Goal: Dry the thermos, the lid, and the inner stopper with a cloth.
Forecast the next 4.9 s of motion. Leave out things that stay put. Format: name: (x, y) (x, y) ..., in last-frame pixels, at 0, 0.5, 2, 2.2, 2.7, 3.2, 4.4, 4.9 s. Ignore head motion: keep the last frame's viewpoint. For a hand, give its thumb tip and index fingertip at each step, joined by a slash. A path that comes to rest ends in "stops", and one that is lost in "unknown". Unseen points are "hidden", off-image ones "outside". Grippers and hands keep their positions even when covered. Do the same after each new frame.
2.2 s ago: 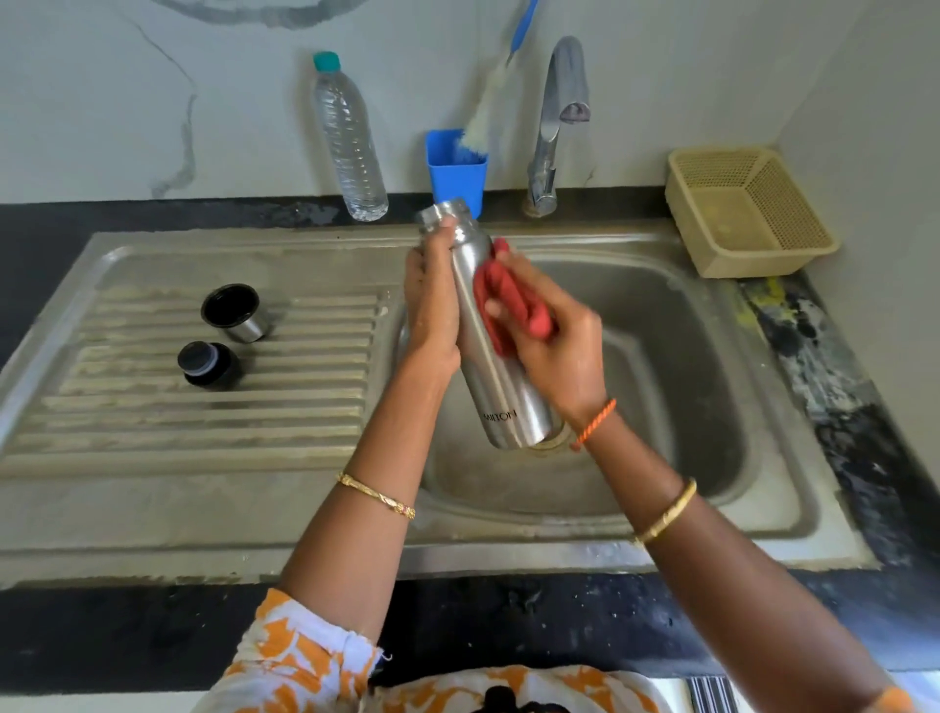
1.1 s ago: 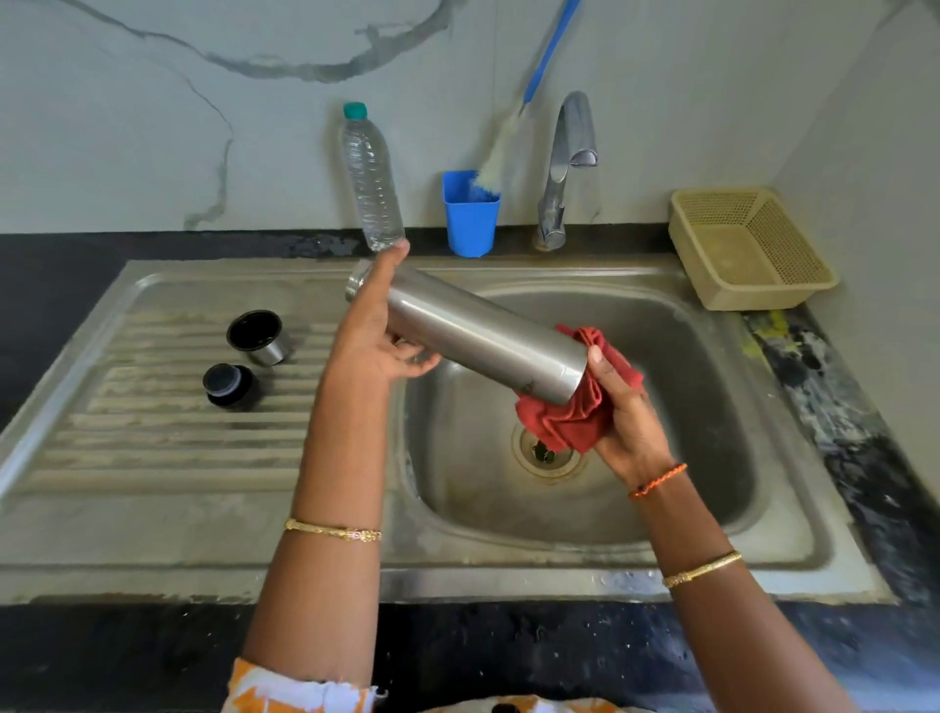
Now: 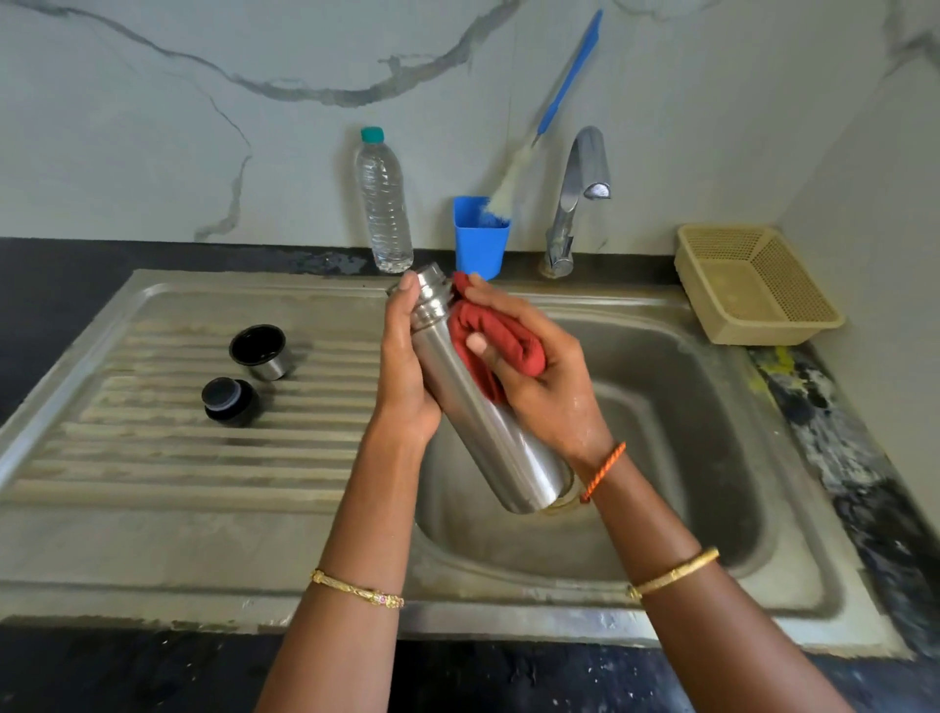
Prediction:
steel thermos flask: (479, 397) (468, 383) (524, 405) (493, 393) (491, 380) (501, 410) (467, 342) (462, 399)
red cloth: (496, 338) (547, 414) (508, 310) (608, 453) (604, 411) (501, 298) (517, 403) (574, 418)
left hand: (419, 273)/(478, 290) (412, 254)/(459, 277) (461, 296)/(482, 300) (408, 286)/(419, 284) (472, 322)/(464, 339) (483, 332)/(503, 331) (468, 304)/(459, 316) (398, 354)/(430, 352)
right hand: (471, 343)/(471, 297) (494, 472)/(514, 383) (478, 317)/(467, 286) (552, 401)/(526, 397) (587, 372)/(589, 367) (470, 305)/(478, 273) (507, 466)/(460, 424) (564, 374)/(561, 363)

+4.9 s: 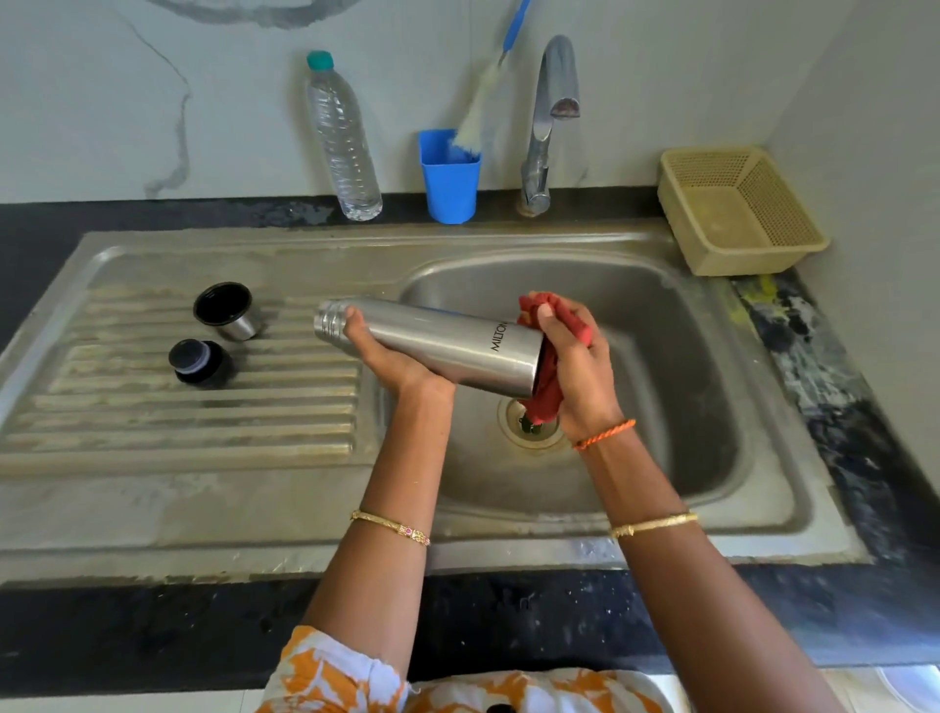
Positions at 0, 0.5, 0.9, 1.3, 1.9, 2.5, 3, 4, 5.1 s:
steel thermos flask: (436, 345) (432, 323) (433, 314) (417, 317) (439, 319) (431, 320) (428, 283) (408, 301) (63, 258)
red cloth: (549, 357) (519, 402) (541, 382) (525, 352) (558, 343) (547, 391) (524, 389) (496, 356) (166, 299)
left hand: (366, 302)/(399, 299) (372, 272)/(389, 285) (392, 261)/(393, 266) (370, 266)/(385, 278) (359, 262)/(403, 258) (382, 263)/(389, 270) (398, 210)/(376, 216) (429, 263)/(384, 248) (33, 228)/outside
right hand: (538, 312)/(535, 302) (546, 326)/(529, 330) (544, 326)/(533, 321) (531, 301)/(523, 292) (551, 286)/(543, 291) (564, 330)/(544, 338) (546, 315)/(520, 330) (493, 330)/(478, 310) (162, 275)/(179, 262)

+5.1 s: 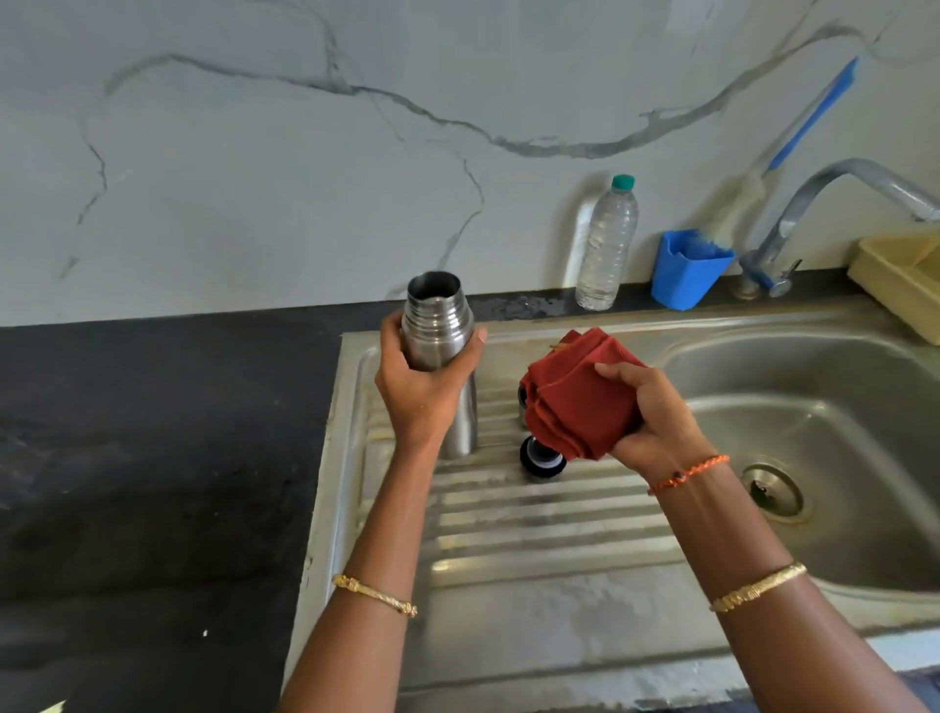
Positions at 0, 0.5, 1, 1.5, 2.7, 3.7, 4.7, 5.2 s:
steel thermos flask: (441, 360) (439, 382) stops
red cloth: (579, 394) (588, 407) (696, 499) (805, 508) (938, 374) outside (890, 428) (879, 396)
steel cup lid with black interior: (523, 403) (523, 403) (552, 382) (676, 378) (852, 408) (889, 385) (819, 379) (819, 384)
left hand: (482, 335)/(433, 312) (483, 392)/(381, 360) (574, 401)/(560, 411) (663, 355)/(681, 364) (870, 407)/(875, 388) (926, 403)/outside (840, 395)/(875, 383) (879, 401)/(889, 398)
right hand: (589, 371)/(585, 358) (597, 395)/(591, 368) (708, 489)/(694, 461) (819, 499)/(798, 467) outside/(903, 359) outside/(902, 381) (898, 431)/(878, 382) (888, 366)/(855, 353)

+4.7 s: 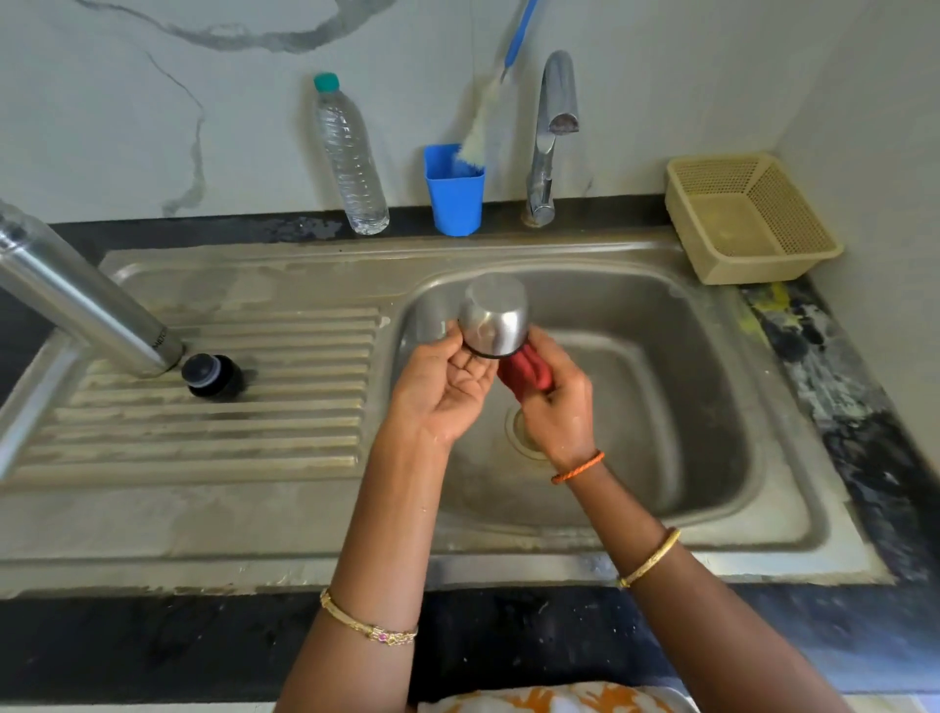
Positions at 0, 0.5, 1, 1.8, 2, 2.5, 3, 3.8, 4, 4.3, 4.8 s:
red cloth: (526, 369) (542, 336) (524, 336) (511, 317) (507, 312) (529, 325) (538, 330) (562, 334) (542, 340) (497, 358) (350, 371)
steel cup lid with black interior: (493, 315) (508, 320) (540, 381) (521, 370) (516, 361) (503, 288) (495, 282) (530, 302) (492, 303) (376, 309) (222, 308)
left hand: (464, 331)/(473, 319) (519, 340)/(526, 337) (522, 380)/(529, 377) (505, 351)/(516, 344) (497, 345)/(507, 340) (483, 300)/(486, 289) (490, 292)/(497, 280) (527, 313)/(532, 300) (489, 323)/(502, 341) (361, 336)/(380, 331) (205, 316)/(221, 314)
right hand: (532, 372)/(524, 320) (545, 303)/(533, 288) (552, 301)/(517, 322) (490, 315)/(489, 312) (487, 322)/(489, 310) (542, 276)/(508, 271) (554, 293)/(525, 281) (572, 295)/(544, 282) (555, 303)/(533, 292) (512, 322)/(487, 328) (367, 328)/(336, 331)

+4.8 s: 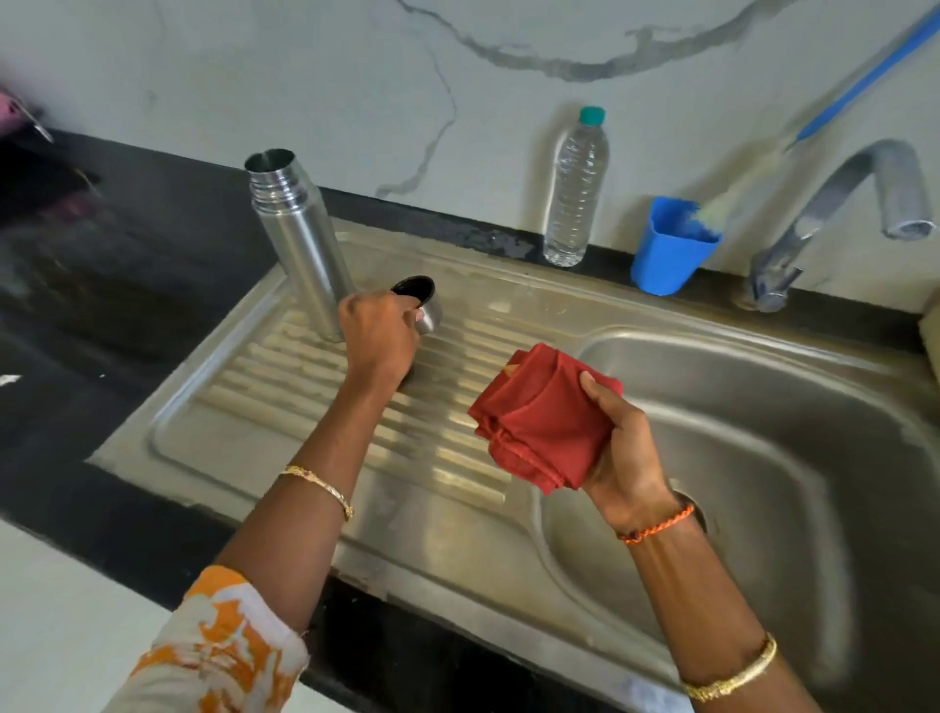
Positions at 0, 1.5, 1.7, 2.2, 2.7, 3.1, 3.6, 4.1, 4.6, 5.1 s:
red cloth: (543, 416) (468, 453) (509, 456) (616, 457) (682, 475) (693, 478) (708, 445) (722, 481) (721, 441) (736, 418)
black inner stopper: hidden (378, 358) (388, 350) (542, 428) (647, 484) (649, 483) (674, 459) (697, 467) (669, 443) (721, 417)
left hand: (406, 308)/(417, 310) (392, 360)/(376, 351) (378, 341)/(383, 343) (526, 407)/(541, 424) (651, 448)/(657, 463) (679, 454)/(685, 469) (677, 442)/(672, 426) (689, 459)/(689, 431) (666, 446)/(699, 449) (685, 398)/(708, 404)
right hand: (577, 380)/(542, 370) (473, 448)/(481, 425) (496, 456)/(524, 432) (619, 490)/(612, 429) (696, 529)/(689, 446) (687, 540)/(691, 455) (717, 496)/(701, 412) (717, 513)/(685, 419) (696, 481)/(741, 418) (715, 468)/(715, 370)

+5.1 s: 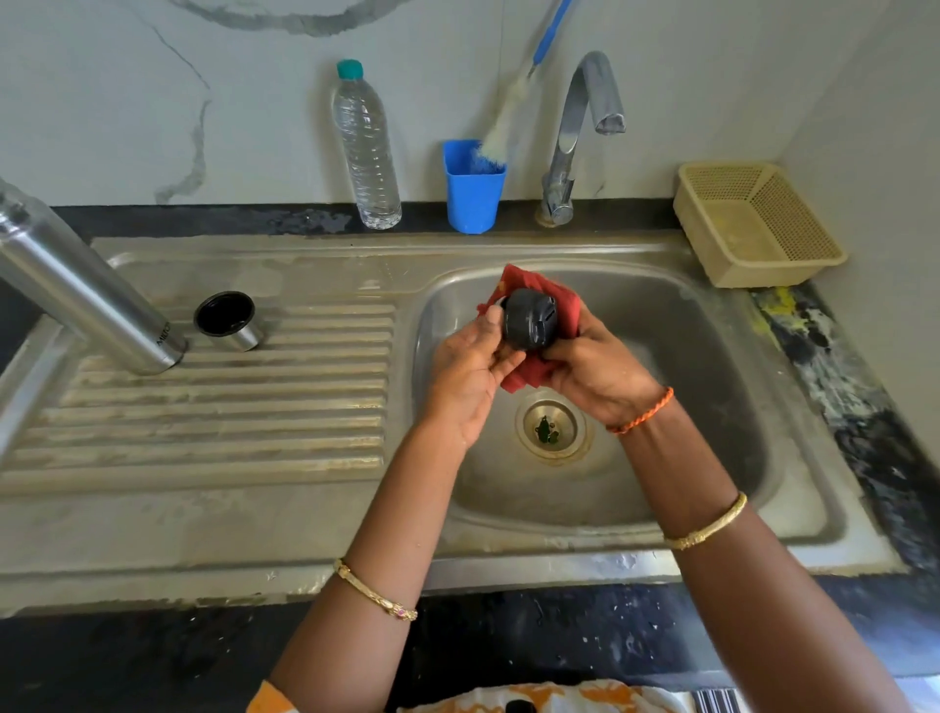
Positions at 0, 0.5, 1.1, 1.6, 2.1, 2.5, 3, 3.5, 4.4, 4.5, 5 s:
red cloth: (540, 316) (552, 363) (557, 362) (551, 333) (539, 338) (546, 387) (540, 390) (325, 380) (279, 395) (309, 395) (484, 385)
black inner stopper: (529, 319) (529, 332) (517, 364) (516, 348) (488, 338) (491, 353) (432, 364) (180, 381) (72, 367) (82, 369) (135, 380)
left hand: (498, 313)/(516, 311) (518, 331)/(509, 306) (502, 346)/(512, 359) (498, 354)/(524, 357) (474, 351)/(494, 340) (476, 355)/(484, 350) (434, 363)/(430, 352) (232, 377)/(217, 352) (178, 376)/(154, 353) (177, 372)/(164, 353) (463, 376)/(452, 379)
right hand: (538, 363)/(514, 280) (548, 385)/(524, 324) (577, 380)/(524, 323) (552, 380)/(533, 309) (570, 380)/(533, 315) (566, 415)/(546, 346) (553, 416)/(548, 362) (340, 390)/(329, 352) (303, 374)/(293, 361) (320, 385)/(320, 373) (483, 364)/(477, 359)

